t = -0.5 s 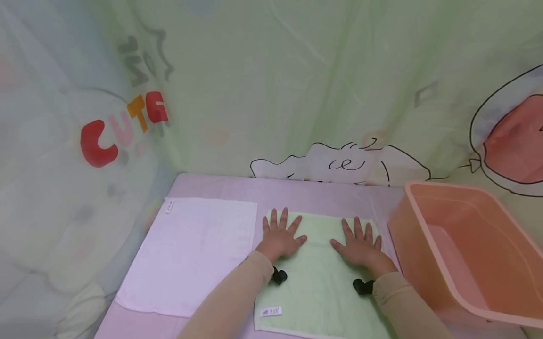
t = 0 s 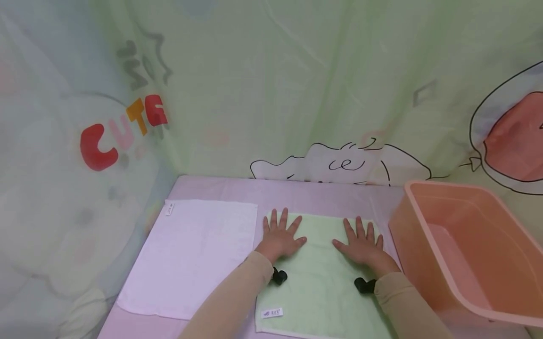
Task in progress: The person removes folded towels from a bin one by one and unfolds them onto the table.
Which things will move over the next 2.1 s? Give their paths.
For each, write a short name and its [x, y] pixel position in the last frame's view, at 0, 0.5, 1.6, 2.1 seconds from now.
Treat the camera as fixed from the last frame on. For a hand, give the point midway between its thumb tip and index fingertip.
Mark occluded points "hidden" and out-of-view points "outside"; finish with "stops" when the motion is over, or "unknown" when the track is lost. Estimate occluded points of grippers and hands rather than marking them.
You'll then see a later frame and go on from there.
right hand: [351, 230] [350, 233] [346, 285] [356, 295]

